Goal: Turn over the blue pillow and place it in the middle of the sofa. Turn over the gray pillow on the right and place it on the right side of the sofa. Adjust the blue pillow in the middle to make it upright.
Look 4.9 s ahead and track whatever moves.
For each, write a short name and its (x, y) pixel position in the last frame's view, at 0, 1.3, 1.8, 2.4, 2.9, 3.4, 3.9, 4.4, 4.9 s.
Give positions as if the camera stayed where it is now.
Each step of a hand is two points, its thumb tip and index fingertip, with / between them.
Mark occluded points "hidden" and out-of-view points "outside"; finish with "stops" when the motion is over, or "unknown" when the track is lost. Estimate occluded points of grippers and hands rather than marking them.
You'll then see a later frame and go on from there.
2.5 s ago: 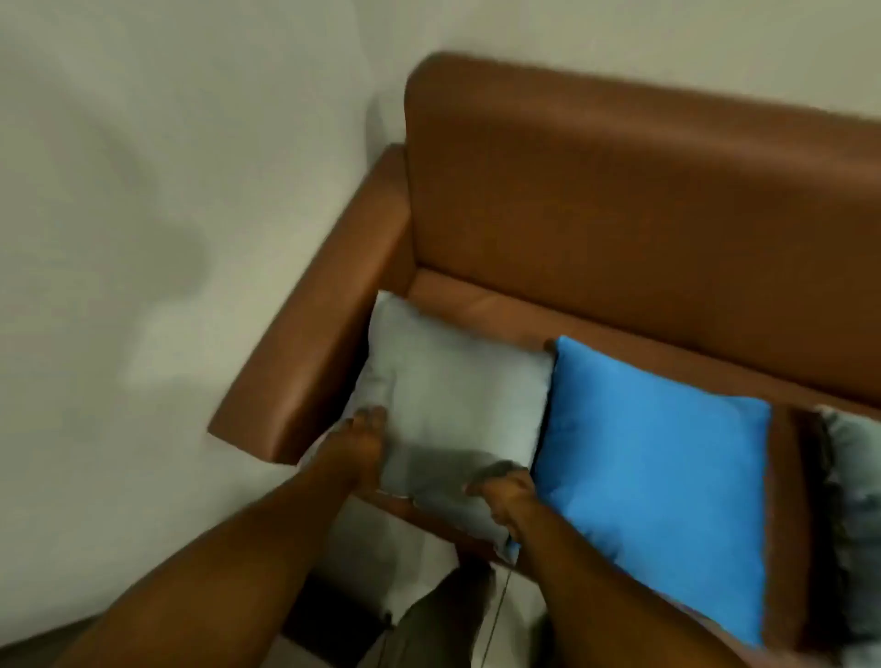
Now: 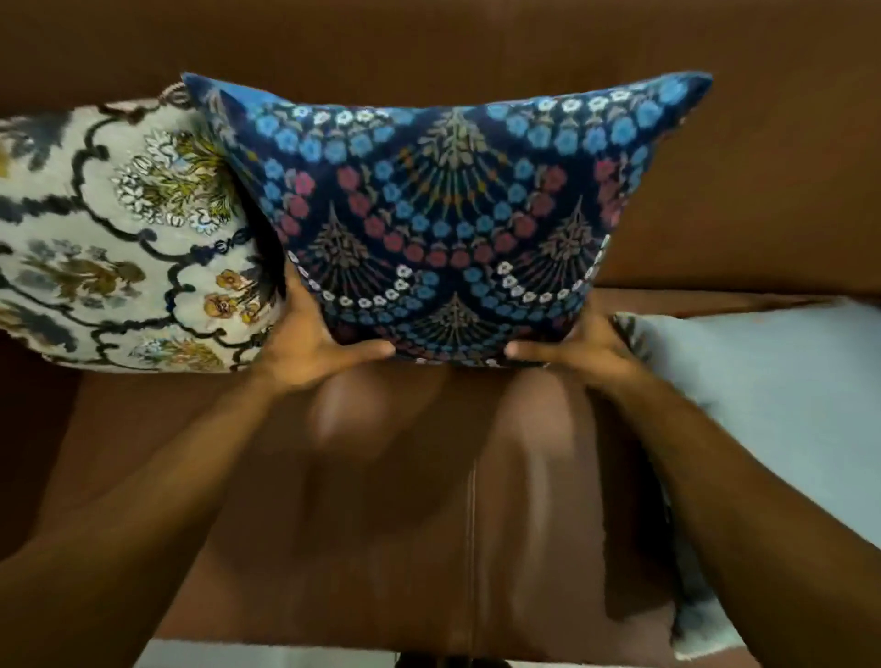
blue patterned pillow: (454, 227) (418, 258) (418, 258) (418, 258) (418, 258) (418, 258) (511, 233) (510, 242) (488, 230)
gray-backed cream floral pillow: (787, 434) outside outside outside outside (837, 270) stops
left hand: (385, 334)/(308, 239) (771, 296)/(761, 340) outside/(802, 170) outside outside (583, 266)/(546, 177) (535, 128)/outside (504, 193)/(458, 45) (402, 234)/(384, 131)
right hand: (510, 355)/(535, 285) outside (861, 401)/outside (804, 396)/(804, 404) (826, 407)/(815, 393) (620, 403)/(641, 380) (469, 395)/(487, 360) (478, 362)/(500, 372) (440, 412)/(452, 414)

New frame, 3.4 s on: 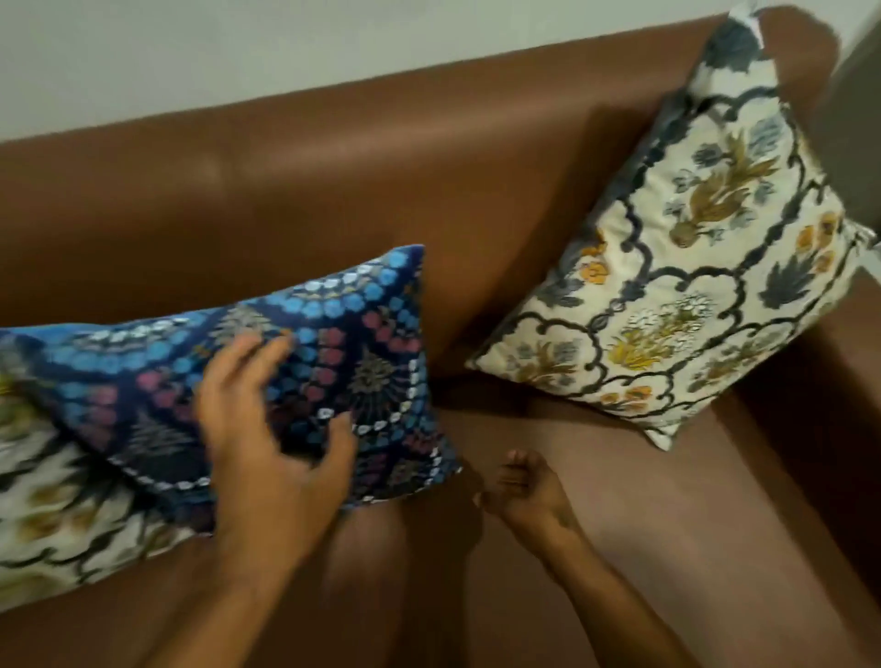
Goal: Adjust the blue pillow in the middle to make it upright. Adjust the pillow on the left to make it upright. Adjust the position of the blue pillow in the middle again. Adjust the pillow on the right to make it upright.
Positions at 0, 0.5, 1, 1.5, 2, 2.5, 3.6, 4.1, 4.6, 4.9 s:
gray-backed cream floral pillow: (62, 503) (62, 503) (62, 503) (62, 503) outside outside outside outside outside hidden
blue patterned pillow: (275, 393) (331, 366) (336, 372) (283, 382) (49, 478) (49, 478) (49, 478) (313, 372) (345, 359) (271, 368)
left hand: (342, 409)/(284, 344) (216, 333)/(70, 169) (253, 366)/(182, 259) (171, 423)/(129, 341) outside outside outside (263, 418)/(187, 268) (276, 403)/(172, 293) (564, 427)/(538, 307)
right hand: (487, 491)/(500, 461) (310, 545)/(352, 486) (348, 489)/(381, 488) (319, 557)/(340, 551) (52, 576)/(151, 490) outside (113, 594)/(138, 561) (348, 467)/(389, 433) (373, 469)/(409, 440) (610, 449)/(639, 452)

